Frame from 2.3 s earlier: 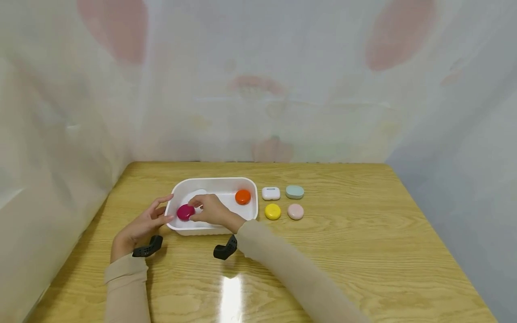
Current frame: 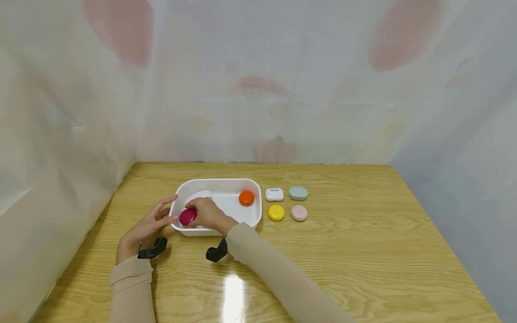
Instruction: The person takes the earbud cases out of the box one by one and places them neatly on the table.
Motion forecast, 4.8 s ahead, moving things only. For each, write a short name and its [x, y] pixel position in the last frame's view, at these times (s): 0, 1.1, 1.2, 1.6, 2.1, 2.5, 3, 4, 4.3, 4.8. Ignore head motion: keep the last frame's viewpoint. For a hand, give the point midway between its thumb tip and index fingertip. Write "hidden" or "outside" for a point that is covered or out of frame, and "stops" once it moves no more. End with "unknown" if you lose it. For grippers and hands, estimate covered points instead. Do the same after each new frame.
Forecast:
round magenta earbud case: [188, 216] [208, 212] [213, 212] [237, 209] [262, 203] [272, 208] [273, 224] [276, 232] stops
right hand: [183, 218] [204, 215] [209, 214] [234, 212] [260, 205] [270, 210] [273, 225] [275, 234] [276, 230] [268, 214]

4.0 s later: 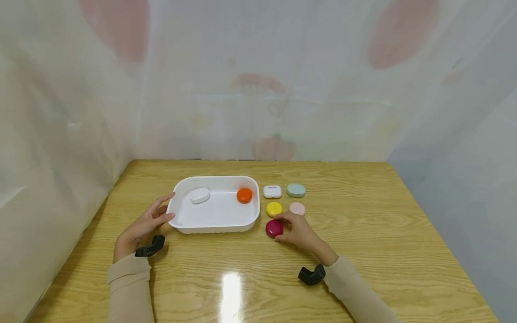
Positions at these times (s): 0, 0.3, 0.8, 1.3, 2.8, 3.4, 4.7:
right hand: [273, 231] [274, 227] [266, 211] [248, 202] [202, 197] [201, 198] [195, 198]

